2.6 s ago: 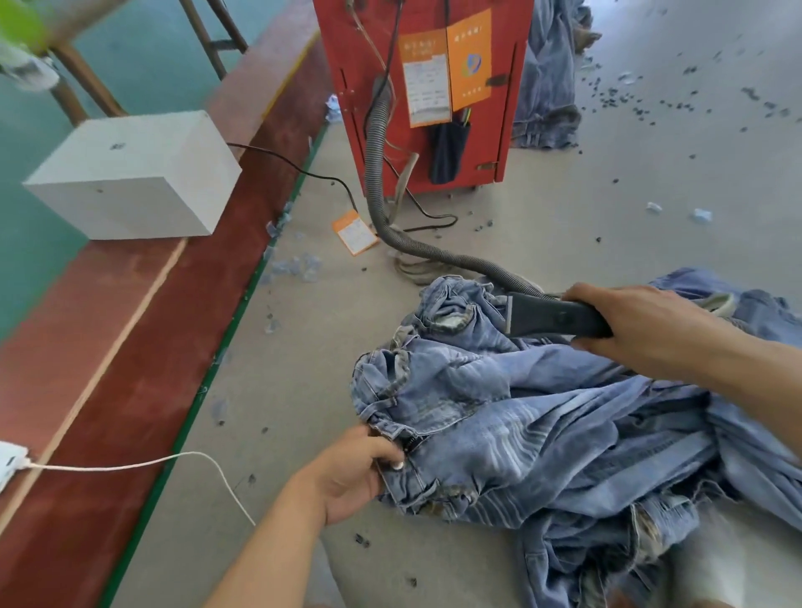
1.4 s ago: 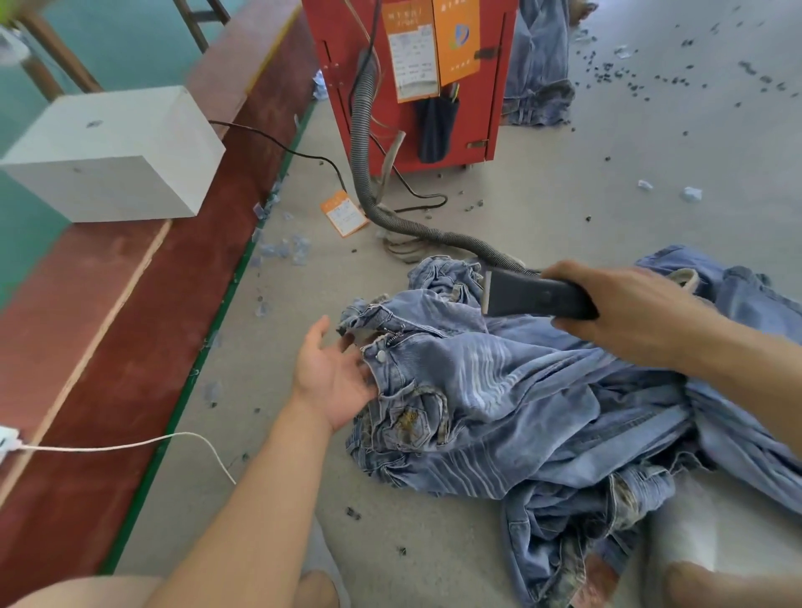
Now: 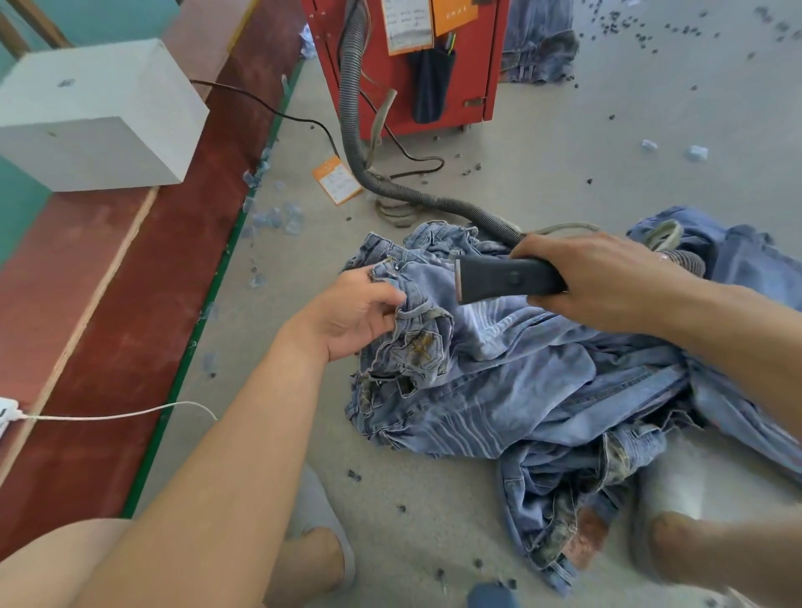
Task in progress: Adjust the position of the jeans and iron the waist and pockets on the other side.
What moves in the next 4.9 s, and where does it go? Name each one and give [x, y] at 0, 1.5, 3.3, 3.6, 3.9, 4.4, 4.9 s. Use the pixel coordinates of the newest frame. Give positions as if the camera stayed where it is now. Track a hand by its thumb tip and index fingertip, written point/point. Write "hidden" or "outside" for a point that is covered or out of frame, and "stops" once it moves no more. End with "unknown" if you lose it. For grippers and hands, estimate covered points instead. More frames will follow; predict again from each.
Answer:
black handheld nozzle with gray hose: [511, 278] [473, 277] [478, 66] [485, 156] [506, 239] [602, 295] [632, 338]
blue jeans with camouflage trim: [514, 332] [503, 324] hidden [776, 280] stops
blue jeans with camouflage trim: [441, 243] [441, 243] [441, 243] [441, 243] [465, 292] [551, 342] [592, 469]
left hand: [407, 300]/[419, 276] [380, 258]/[415, 277] unknown
right hand: [527, 295]/[512, 268] [491, 300]/[477, 271] [489, 98]/[484, 55] [502, 174]/[490, 149] [515, 248]/[514, 228] [620, 322]/[622, 296] [643, 381]/[677, 323]

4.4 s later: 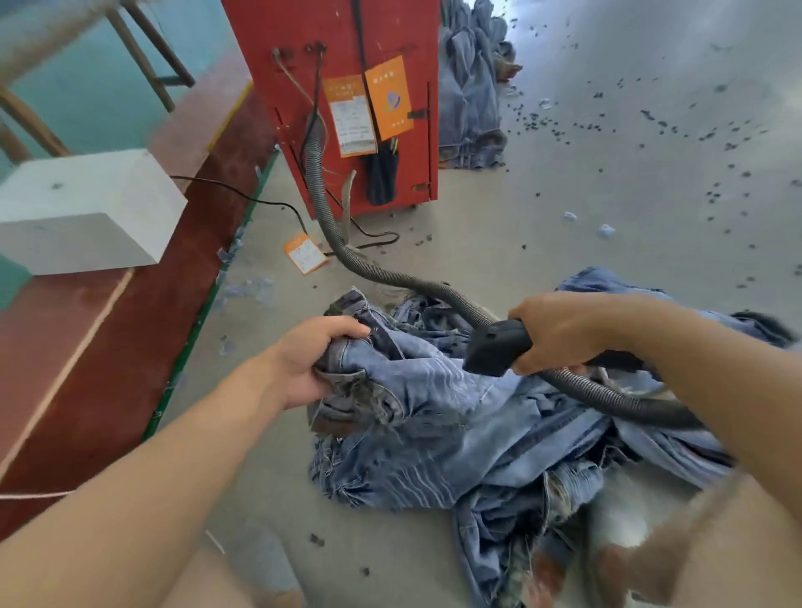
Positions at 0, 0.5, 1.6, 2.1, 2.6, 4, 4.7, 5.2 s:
black handheld nozzle with gray hose: [501, 345] [512, 378] [469, 301] [488, 299] [461, 342] [460, 346] [476, 286] [484, 295]
blue jeans with camouflage trim: [432, 382] outside [370, 436] [388, 426] [337, 459] [338, 419] [302, 419] [378, 417]
left hand: [374, 339]/[389, 340] [385, 427]/[396, 374] [396, 385]/[397, 323] [394, 378]/[408, 330] [407, 394]/[428, 341] [425, 379]/[408, 343] [440, 385]/[440, 341] [425, 386]/[426, 341]
right hand: [517, 366]/[517, 345] [525, 412]/[539, 363] [467, 326]/[493, 313] [486, 322]/[510, 310] [459, 360]/[484, 341] [459, 366]/[473, 346] [473, 305]/[499, 304] [482, 317]/[500, 307]

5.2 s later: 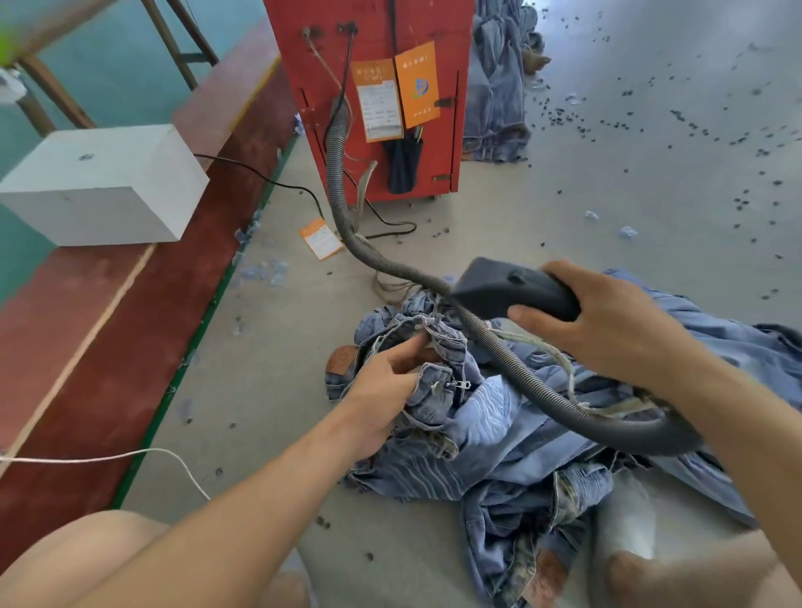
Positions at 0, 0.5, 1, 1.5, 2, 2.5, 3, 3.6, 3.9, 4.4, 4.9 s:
black handheld nozzle with gray hose: [516, 291] [493, 321] [466, 371] [484, 330] [509, 314] [518, 310] [477, 330] [505, 308] [500, 336] [510, 380] [494, 359]
blue jeans with camouflage trim: [470, 404] [478, 410] [470, 425] [460, 408] [458, 403] [458, 405] [460, 405] [455, 397] [447, 410] [441, 404] [447, 398]
left hand: [446, 378]/[449, 333] [401, 344]/[449, 349] [404, 318]/[458, 348] [417, 340]/[437, 339] [408, 336]/[430, 336] [438, 339]/[432, 338] [452, 371]/[445, 341] [403, 349]/[407, 337] [402, 394]/[410, 400] [411, 366]/[419, 379] [417, 389]/[430, 372]
right hand: [513, 313]/[532, 303] [494, 347]/[501, 321] [473, 392]/[475, 360] [475, 344]/[502, 341] [505, 322]/[524, 333] [511, 319]/[530, 329] [473, 343]/[493, 344] [501, 326]/[515, 302] [511, 343]/[492, 311] [541, 380]/[503, 366] [525, 360]/[489, 347]

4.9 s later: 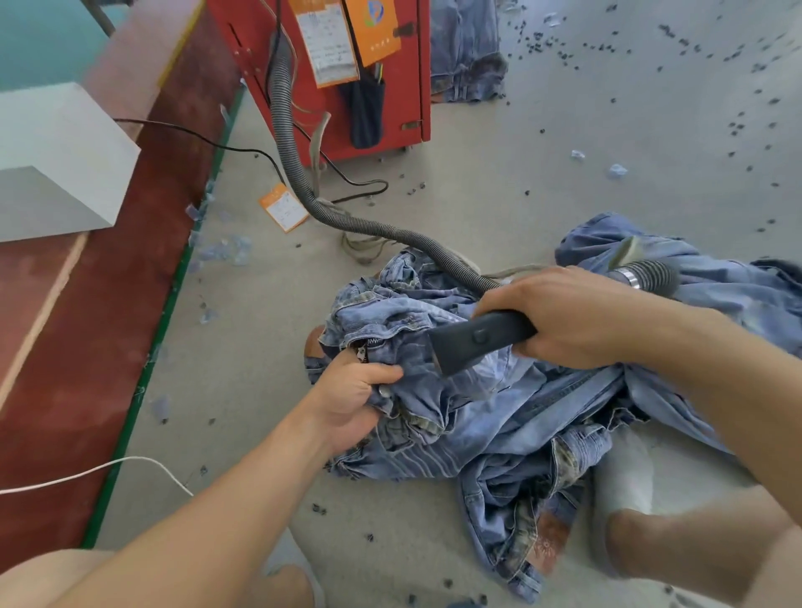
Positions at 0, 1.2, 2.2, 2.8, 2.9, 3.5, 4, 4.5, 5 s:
black handheld nozzle with gray hose: [482, 338] [460, 326] [504, 323] [482, 304] [495, 291] [462, 317] [483, 284] [444, 333] [446, 320]
blue jeans with camouflage trim: [432, 382] [438, 381] [425, 347] [396, 352] [399, 356] [396, 358] [400, 352] [396, 368] [404, 370]
left hand: [398, 376]/[412, 354] [397, 334]/[424, 334] [309, 295]/[344, 283] [296, 319]/[315, 304] [292, 317]/[316, 302] [284, 314]/[315, 313] [278, 310]/[321, 314] [280, 301]/[329, 314] [293, 293]/[353, 311]
right hand: [517, 336]/[476, 326] [493, 330]/[452, 311] [538, 319]/[503, 299] [505, 313]/[475, 281] [516, 305]/[491, 274] [485, 325]/[452, 294] [503, 304]/[475, 269] [465, 342]/[426, 307] [464, 344]/[430, 304]

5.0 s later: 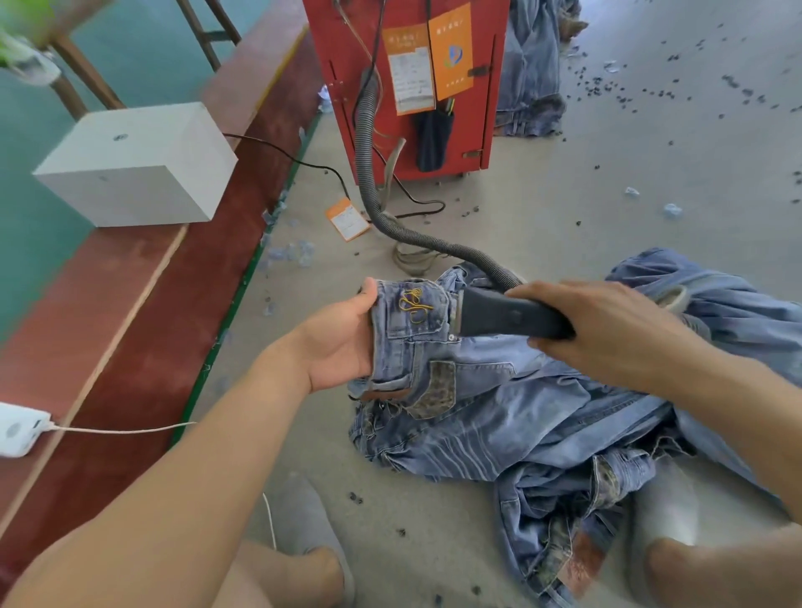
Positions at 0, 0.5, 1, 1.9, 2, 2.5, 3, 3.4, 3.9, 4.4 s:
black handheld nozzle with gray hose: [514, 315] [483, 314] [497, 285] [515, 279] [528, 288] [537, 304] [514, 305] [493, 320] [534, 286] [519, 330]
blue jeans with camouflage trim: [466, 360] [474, 368] [484, 360] [494, 361] [496, 359] [485, 350] [490, 352] [493, 369] [495, 344] [474, 353]
left hand: [378, 282]/[425, 303] [404, 286]/[442, 304] [433, 352]/[461, 325] [441, 374]/[484, 329] [432, 370]/[477, 319] [429, 328]/[447, 276] [415, 304]/[447, 306] [434, 288]/[482, 308] [441, 282]/[477, 297] [420, 327]/[436, 302]
right hand: [528, 337]/[502, 299] [483, 340]/[483, 309] [497, 310]/[513, 301] [517, 305]/[522, 287] [530, 313]/[536, 295] [540, 331]/[534, 301] [518, 331]/[508, 298] [498, 344]/[489, 316] [536, 315]/[532, 288] [534, 345]/[526, 327]

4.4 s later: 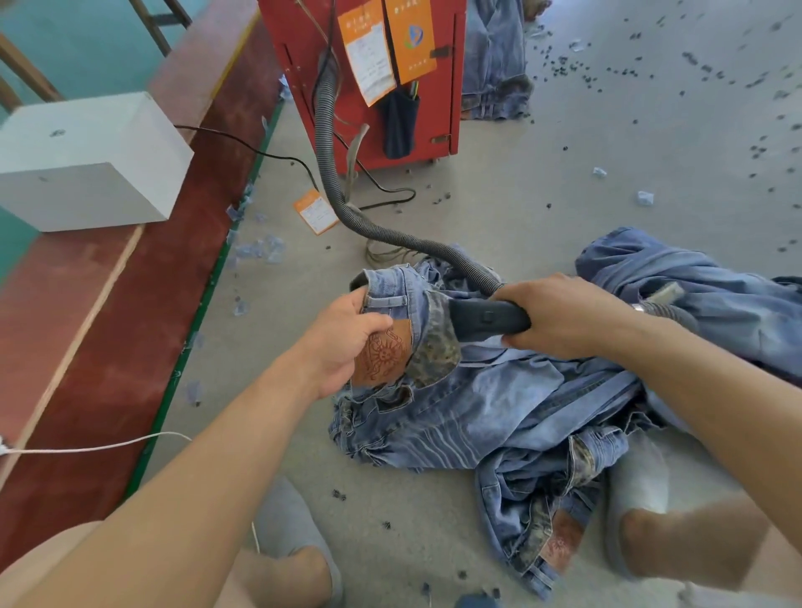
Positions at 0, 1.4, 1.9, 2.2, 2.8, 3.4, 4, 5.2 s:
black handheld nozzle with gray hose: [489, 318] [493, 301] [560, 262] [560, 291] [478, 330] [488, 327] [496, 295] [497, 285]
blue jeans with camouflage trim: [445, 345] [424, 330] [476, 334] [478, 359] [452, 383] [463, 383] [474, 368] [482, 368]
left hand: [390, 322]/[404, 295] [360, 355]/[345, 356] [374, 258]/[401, 256] [392, 279]/[408, 271] [411, 287]/[423, 269] [408, 283]/[426, 267] [419, 285]/[433, 264] [436, 308]/[461, 275]
right hand: [505, 333]/[496, 316] [507, 305]/[490, 284] [566, 291]/[552, 251] [556, 327]/[554, 269] [466, 348]/[506, 337] [476, 346]/[512, 336] [488, 310]/[514, 311] [491, 298]/[511, 301]

